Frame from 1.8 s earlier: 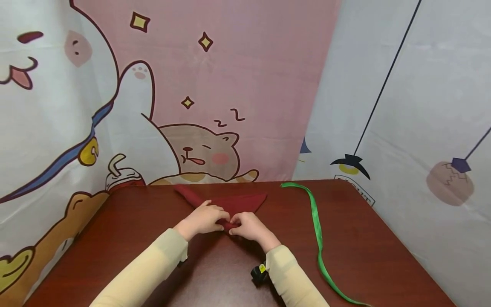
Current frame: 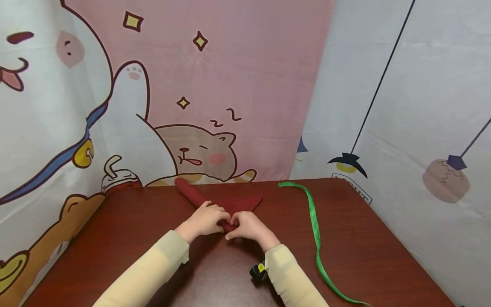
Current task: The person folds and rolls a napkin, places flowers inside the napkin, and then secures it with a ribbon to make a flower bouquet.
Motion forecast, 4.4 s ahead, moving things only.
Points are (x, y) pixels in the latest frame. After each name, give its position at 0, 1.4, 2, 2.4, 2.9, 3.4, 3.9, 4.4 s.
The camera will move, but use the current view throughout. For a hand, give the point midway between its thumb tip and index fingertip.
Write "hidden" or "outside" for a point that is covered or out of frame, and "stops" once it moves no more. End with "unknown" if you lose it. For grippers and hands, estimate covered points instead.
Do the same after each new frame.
dark red cloth napkin: (221, 204) (213, 204) stops
right hand: (233, 232) (238, 225) (239, 224) (235, 228) (232, 234) (237, 227) (241, 222) (239, 222)

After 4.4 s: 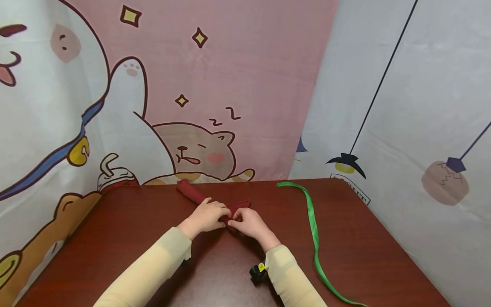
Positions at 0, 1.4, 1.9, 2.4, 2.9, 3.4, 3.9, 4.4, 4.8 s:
dark red cloth napkin: (209, 206) (203, 212) (202, 209) (197, 214) (200, 212) (200, 209) (200, 210) stops
left hand: (232, 223) (226, 223) (225, 224) (222, 227) (224, 223) (226, 219) (227, 221) (223, 223) (222, 222)
right hand: (237, 223) (237, 224) (231, 229) (229, 233) (233, 226) (235, 223) (234, 228) (234, 228) (239, 222)

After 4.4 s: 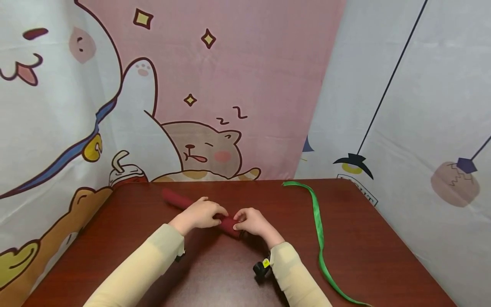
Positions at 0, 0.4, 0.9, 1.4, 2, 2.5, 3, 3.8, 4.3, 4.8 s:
dark red cloth napkin: (203, 212) (205, 210) (206, 209) (209, 210) (210, 208) (210, 208) (211, 214) (219, 222) (231, 226) (236, 229)
left hand: (229, 220) (227, 219) (228, 219) (228, 215) (230, 217) (230, 218) (229, 224) (230, 230) (237, 236) (240, 239)
right hand: (239, 225) (244, 219) (240, 225) (241, 223) (244, 218) (244, 220) (241, 228) (238, 240) (240, 252) (240, 258)

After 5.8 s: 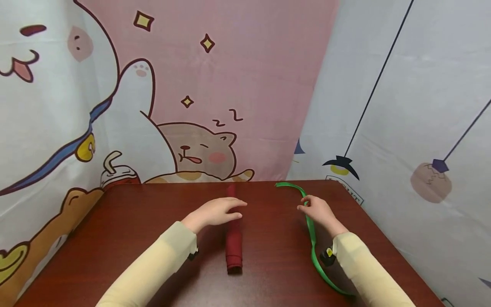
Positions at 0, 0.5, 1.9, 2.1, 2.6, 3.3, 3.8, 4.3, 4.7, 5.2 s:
green satin ribbon: (311, 230) (312, 229) (277, 218) (277, 213) (271, 210) (259, 209) (248, 203) (240, 204) (236, 205) (232, 206)
left hand: (249, 212) (262, 217) (261, 203) (260, 206) (259, 206) (250, 209) (236, 205) (220, 207) (209, 207) (197, 211)
right hand: (304, 206) (316, 218) (264, 211) (264, 209) (261, 206) (256, 207) (264, 205) (268, 202) (269, 204) (276, 204)

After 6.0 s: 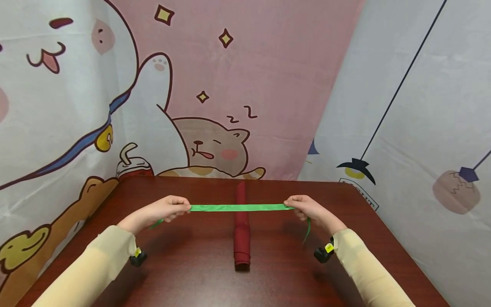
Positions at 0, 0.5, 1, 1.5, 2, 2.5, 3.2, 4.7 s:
green satin ribbon: (239, 207) (239, 209) (238, 204) (237, 201) (238, 193) (239, 182) stops
left hand: (194, 212) (191, 209) (186, 205) (186, 204) (190, 194) (196, 180) (203, 173) (205, 179)
right hand: (291, 206) (294, 207) (296, 203) (294, 199) (294, 193) (289, 184) (284, 183) (282, 184)

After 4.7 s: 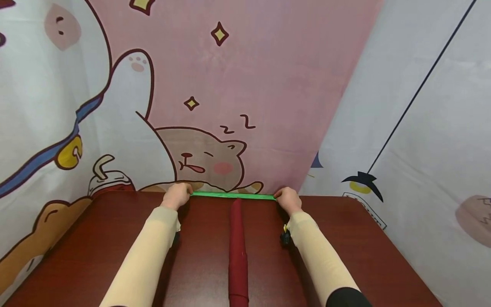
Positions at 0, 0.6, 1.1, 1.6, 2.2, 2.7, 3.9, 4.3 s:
green satin ribbon: (233, 195) (234, 191) (232, 196) (232, 199) (230, 203) (230, 206) (232, 216) (232, 218)
left hand: (194, 195) (195, 189) (193, 195) (194, 201) (191, 202) (189, 206) (188, 218) (187, 220)
right hand: (282, 199) (282, 194) (282, 199) (282, 202) (281, 206) (282, 209) (287, 219) (287, 220)

